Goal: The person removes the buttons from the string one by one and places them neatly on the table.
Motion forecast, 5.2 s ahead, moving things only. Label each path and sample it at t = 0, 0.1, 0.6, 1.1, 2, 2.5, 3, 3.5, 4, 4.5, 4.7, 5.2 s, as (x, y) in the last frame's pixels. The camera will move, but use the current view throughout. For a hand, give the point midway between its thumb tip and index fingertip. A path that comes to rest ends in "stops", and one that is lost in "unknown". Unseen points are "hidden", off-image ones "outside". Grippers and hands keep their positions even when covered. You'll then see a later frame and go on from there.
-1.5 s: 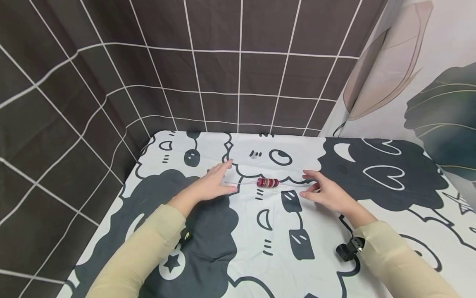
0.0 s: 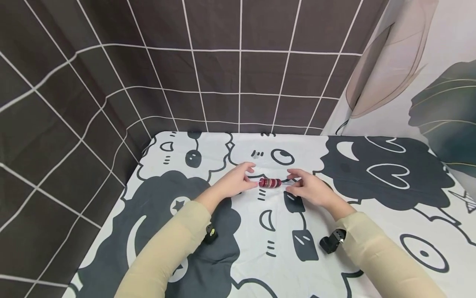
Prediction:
left hand: (259, 174) (261, 174) (264, 176) (265, 179) (265, 182) (265, 182) stops
right hand: (290, 179) (290, 180) (288, 181) (286, 184) (281, 185) (280, 186) (278, 186) stops

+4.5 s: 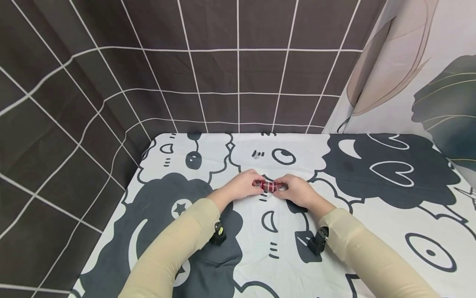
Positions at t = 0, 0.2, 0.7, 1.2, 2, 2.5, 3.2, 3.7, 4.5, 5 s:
string of red buttons: (269, 186) (269, 186) (270, 185) (271, 185) (273, 180) (274, 180) (273, 181) (274, 182) (278, 176) (279, 175)
left hand: (268, 186) (267, 186) (268, 186) (270, 186) (272, 182) (273, 183) (274, 184) (275, 184) (278, 179) (277, 176)
right hand: (278, 189) (277, 188) (277, 188) (280, 187) (280, 183) (280, 182) (277, 184) (277, 185) (278, 180) (279, 176)

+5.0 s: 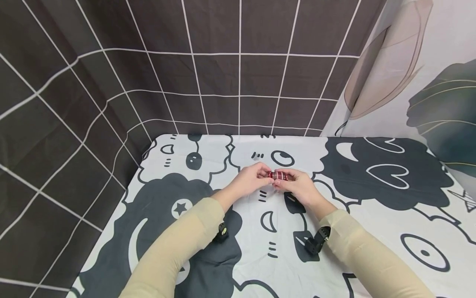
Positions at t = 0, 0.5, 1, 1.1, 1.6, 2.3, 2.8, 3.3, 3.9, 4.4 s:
string of red buttons: (278, 175) (280, 175) (281, 178) (281, 178) (283, 178) (285, 178) (286, 178) (287, 178) stops
red button: hidden hidden hidden hidden (270, 178) (268, 178) (266, 179) (263, 178) (258, 176) (253, 174)
left hand: (276, 177) (277, 177) (277, 180) (277, 180) (277, 181) (275, 182) (273, 181) (269, 180) (264, 177) (259, 177)

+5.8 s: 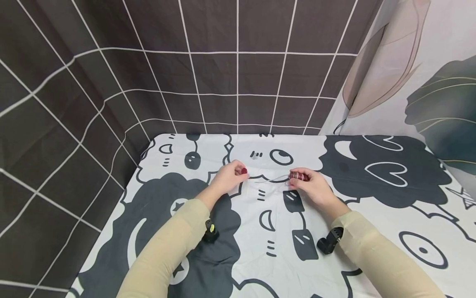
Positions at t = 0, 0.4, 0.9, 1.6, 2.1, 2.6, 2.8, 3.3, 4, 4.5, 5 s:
red button: (244, 171) (240, 169) (234, 167) (223, 166) (215, 165) (213, 166) (213, 167) (214, 168) (213, 168) (214, 168) hidden
left hand: (250, 173) (245, 170) (240, 168) (228, 165) (220, 165) (217, 166) (217, 167) (219, 168) (217, 166) (222, 162) (230, 161)

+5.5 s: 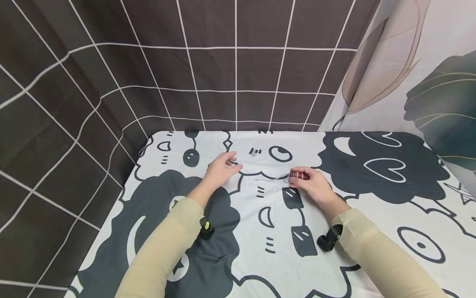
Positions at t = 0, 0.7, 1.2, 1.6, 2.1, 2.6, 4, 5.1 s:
string of red buttons: (299, 175) (299, 174) (298, 174) (297, 174) (296, 174) (293, 174) (288, 175) (289, 174)
left hand: (241, 158) (250, 164) (262, 169) (266, 172) (273, 173) (279, 172) (285, 176) (283, 174)
right hand: (294, 175) (295, 176) (293, 175) (293, 175) (291, 175) (289, 175) stops

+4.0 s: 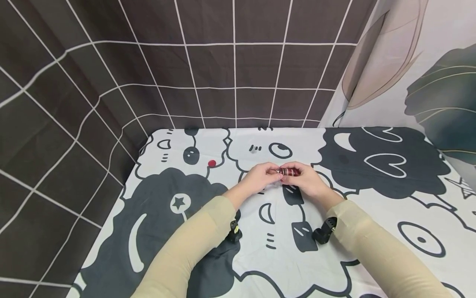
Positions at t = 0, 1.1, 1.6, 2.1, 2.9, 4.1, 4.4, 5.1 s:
red button: hidden hidden (278, 173) (277, 174) (275, 172) (265, 167) (263, 166) (258, 165)
left hand: (285, 172) (283, 171) (283, 173) (283, 175) (280, 174) (271, 169) (268, 168) (263, 166)

